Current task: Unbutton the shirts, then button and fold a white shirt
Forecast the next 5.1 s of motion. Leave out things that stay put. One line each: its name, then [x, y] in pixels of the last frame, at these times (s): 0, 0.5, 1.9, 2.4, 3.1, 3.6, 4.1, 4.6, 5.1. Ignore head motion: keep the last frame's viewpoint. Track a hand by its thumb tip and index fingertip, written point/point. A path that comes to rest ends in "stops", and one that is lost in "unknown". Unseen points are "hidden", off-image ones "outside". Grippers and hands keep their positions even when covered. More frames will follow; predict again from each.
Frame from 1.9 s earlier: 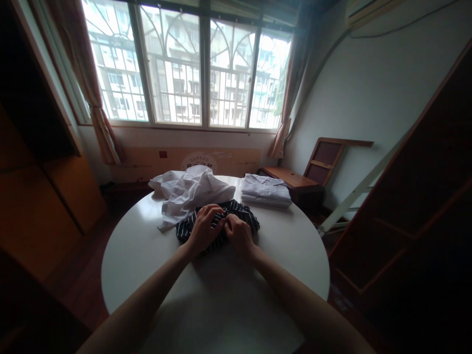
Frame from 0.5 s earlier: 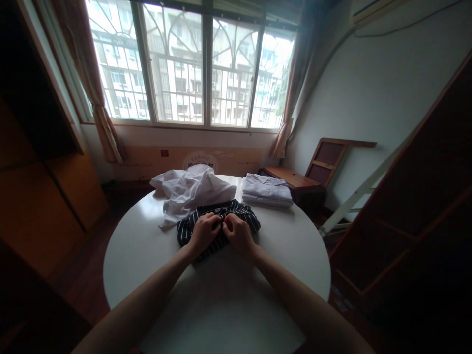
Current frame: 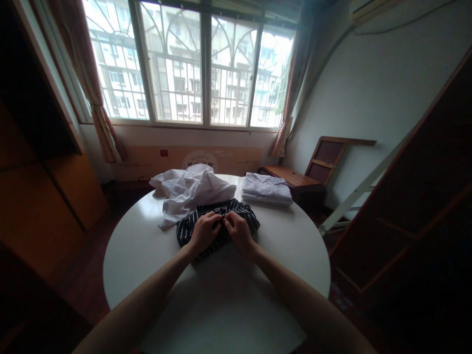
black shirt with white stripes: [219, 227] [219, 217] [221, 259] stops
left hand: [220, 223]/[225, 220] [208, 207]/[212, 205] [211, 230]/[213, 235] [217, 233]/[214, 234] [220, 226]/[221, 227] [219, 225]/[221, 224] [219, 225]/[223, 225] stops
right hand: [226, 220]/[224, 224] [258, 199]/[256, 201] [232, 224]/[231, 217] [220, 234]/[224, 230] [220, 231]/[225, 227] [224, 225]/[223, 228] [225, 222]/[223, 225] [226, 221]/[225, 225] [232, 217]/[231, 222]

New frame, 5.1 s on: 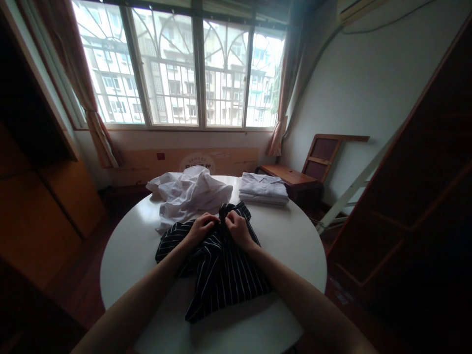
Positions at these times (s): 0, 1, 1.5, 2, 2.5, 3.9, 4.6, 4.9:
black shirt with white stripes: [218, 259] [214, 248] [213, 250] [212, 248] [211, 248] [214, 231] [208, 240] [207, 240]
left hand: [215, 224]/[220, 223] [223, 227]/[225, 223] [223, 225]/[220, 229] [220, 222]/[218, 226] [219, 226]/[220, 226] [204, 209]/[207, 208] [227, 229]/[223, 219] [222, 224]/[227, 220]
right hand: [227, 218]/[226, 222] [237, 207]/[237, 207] [226, 213]/[226, 213] [224, 224]/[224, 227] [223, 224]/[224, 226] [253, 199]/[254, 200] [236, 207]/[237, 208] [240, 206]/[241, 207]

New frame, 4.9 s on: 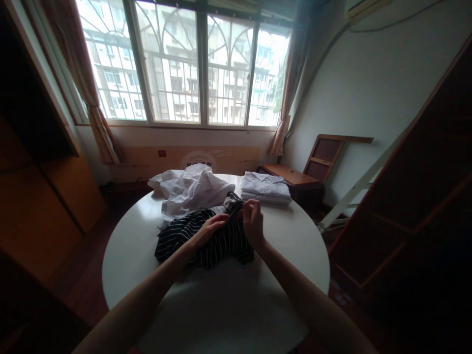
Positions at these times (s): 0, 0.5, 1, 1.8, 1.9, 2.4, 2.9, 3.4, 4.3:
left hand: [227, 223]/[232, 219] [233, 234]/[230, 230] [229, 227]/[229, 229] [223, 219]/[221, 218] [222, 218]/[220, 217] [222, 220]/[221, 222] [221, 221]/[222, 222] stops
right hand: [245, 205]/[246, 206] [245, 205]/[246, 206] [240, 205]/[243, 205] [227, 222]/[226, 218] [227, 221]/[226, 221] [227, 221]/[227, 222] [227, 221]/[227, 222] [227, 219]/[228, 222] [229, 217]/[229, 219]

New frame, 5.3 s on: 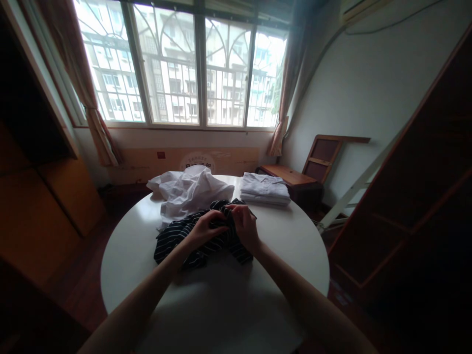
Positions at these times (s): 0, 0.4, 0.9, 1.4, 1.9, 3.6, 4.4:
black shirt with white stripes: [209, 239] [210, 238] [210, 239] [210, 238] [210, 239] [210, 239] [212, 229]
left hand: [226, 227]/[226, 218] [216, 224]/[229, 220] [226, 227]/[225, 224] [222, 218]/[220, 216] [221, 218]/[218, 218] [222, 223]/[219, 221] [178, 199]/[179, 200]
right hand: [234, 212]/[234, 214] [235, 212]/[235, 214] [232, 215]/[230, 210] [224, 220]/[227, 217] [229, 219]/[227, 220] [230, 218]/[230, 218] [267, 196]/[268, 196]

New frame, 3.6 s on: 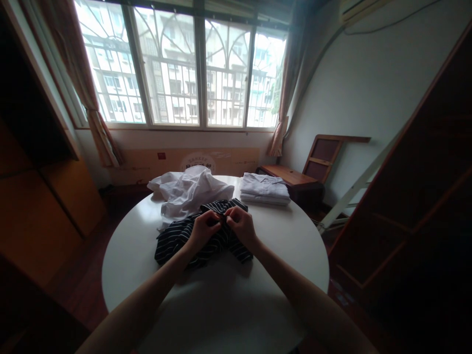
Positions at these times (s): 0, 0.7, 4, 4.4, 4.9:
black shirt with white stripes: [210, 239] [212, 229] [229, 240] [228, 248] [237, 239]
left hand: [222, 224]/[219, 221] [178, 200]/[179, 201] [217, 232]/[224, 225] [214, 214]/[215, 215] [219, 216]/[215, 209]
right hand: [230, 218]/[230, 218] [267, 196]/[267, 197] [238, 218]/[240, 215] [242, 223]/[240, 220] unknown

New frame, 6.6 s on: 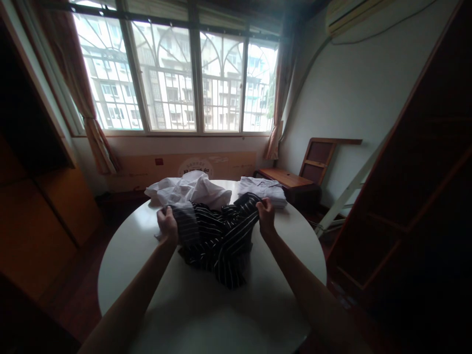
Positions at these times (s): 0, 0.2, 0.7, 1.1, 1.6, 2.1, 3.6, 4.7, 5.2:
black shirt with white stripes: [217, 236] [219, 239] [220, 247] [219, 251] [220, 257] [224, 256] [176, 188] [176, 199] [176, 199]
left hand: [170, 206]/[169, 204] [173, 208]/[165, 197] [221, 236]/[217, 241] [215, 244]/[223, 226] [213, 232]/[217, 227] [199, 252]/[202, 236] [190, 184]/[184, 178] [196, 221]/[195, 211] [197, 221]/[195, 215]
right hand: [258, 203]/[260, 203] [263, 204]/[269, 198] [233, 228]/[238, 235] [237, 236]/[229, 233] [236, 232]/[229, 225] [245, 231]/[245, 224] [232, 222]/[227, 220] [270, 204]/[273, 196] [277, 202]/[284, 200]

